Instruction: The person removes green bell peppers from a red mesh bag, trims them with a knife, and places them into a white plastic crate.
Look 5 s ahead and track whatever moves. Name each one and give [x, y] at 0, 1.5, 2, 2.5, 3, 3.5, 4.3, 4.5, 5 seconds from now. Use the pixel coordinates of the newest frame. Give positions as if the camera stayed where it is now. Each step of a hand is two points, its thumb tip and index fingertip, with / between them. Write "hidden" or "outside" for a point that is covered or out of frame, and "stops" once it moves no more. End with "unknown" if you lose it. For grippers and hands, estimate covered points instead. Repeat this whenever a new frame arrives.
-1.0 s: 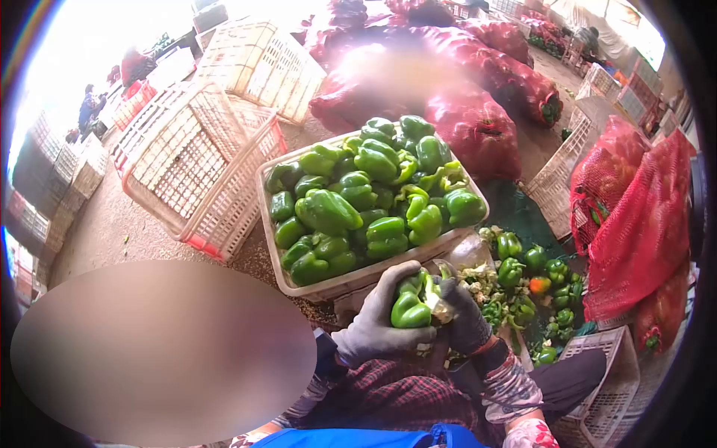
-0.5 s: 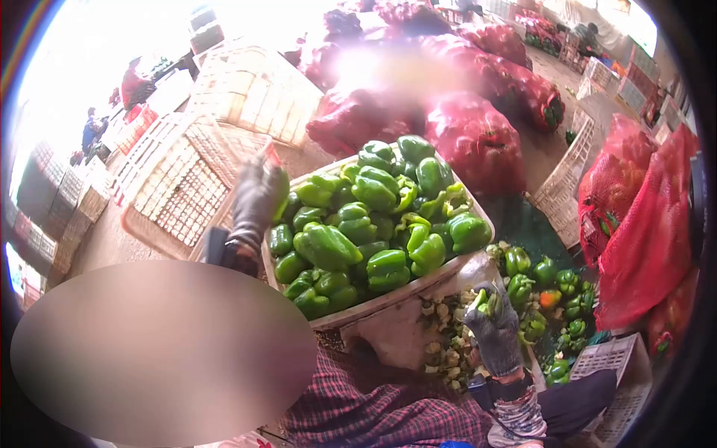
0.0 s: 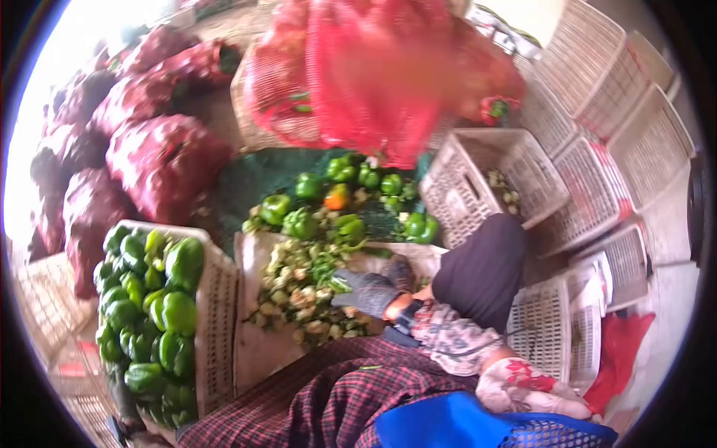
green bell pepper: [421, 227] [367, 262] [285, 271] [274, 305] [297, 317] [288, 318] [136, 312] [141, 301] [141, 301]
green bell pepper half: hidden hidden hidden hidden hidden [200, 344] [152, 381] [148, 373] [242, 328]
small knife: [339, 282] [384, 254] [371, 262] [351, 274] [313, 296] hidden hidden hidden hidden
pepper core with stem: hidden hidden hidden hidden hidden [194, 327] [140, 366] [134, 359] [256, 317]
left hand: [116, 360]/[101, 341] [325, 316]/[315, 301] [284, 283]/[253, 261] [260, 318]/[239, 293] [294, 331]/[269, 308] [175, 347]/[189, 313] [141, 388]/[141, 364] [137, 378]/[134, 356] [238, 328]/[232, 315]
right hand: [334, 302]/[337, 274] [363, 265]/[380, 248] [307, 286]/[293, 255] [291, 324]/[275, 275] [307, 336]/[290, 296] [280, 319]/[272, 310] [140, 338]/[114, 306] [129, 325]/[117, 292] [253, 337]/[247, 311]

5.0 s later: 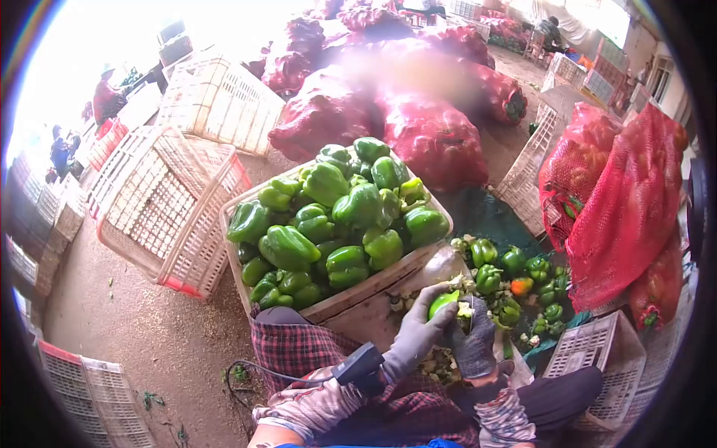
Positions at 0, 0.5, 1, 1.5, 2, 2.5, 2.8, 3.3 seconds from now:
green bell pepper: [513, 261] [513, 261] [513, 261] [513, 261] [513, 261] [512, 257] [512, 272] [481, 292]
green bell pepper half: [445, 307] [433, 317] hidden hidden hidden hidden hidden hidden
small knife: hidden hidden hidden [527, 339] [533, 317] [525, 254] [532, 275] hidden
pepper core with stem: [464, 310] [466, 324] [496, 328] hidden hidden hidden hidden hidden
left hand: [449, 306]/[446, 293] [422, 284]/[446, 291] [287, 201]/[287, 184] [325, 180]/[328, 164] [491, 342]/[489, 337] [481, 325]/[476, 320] [485, 296]/[482, 304] [471, 278]/[482, 272]
right hand: [446, 319]/[458, 301] [474, 319]/[462, 310] [493, 330]/[504, 314] [517, 346]/[533, 330] [520, 315]/[531, 317] [503, 260]/[525, 250] [506, 275]/[524, 264] [520, 326]/[525, 298]

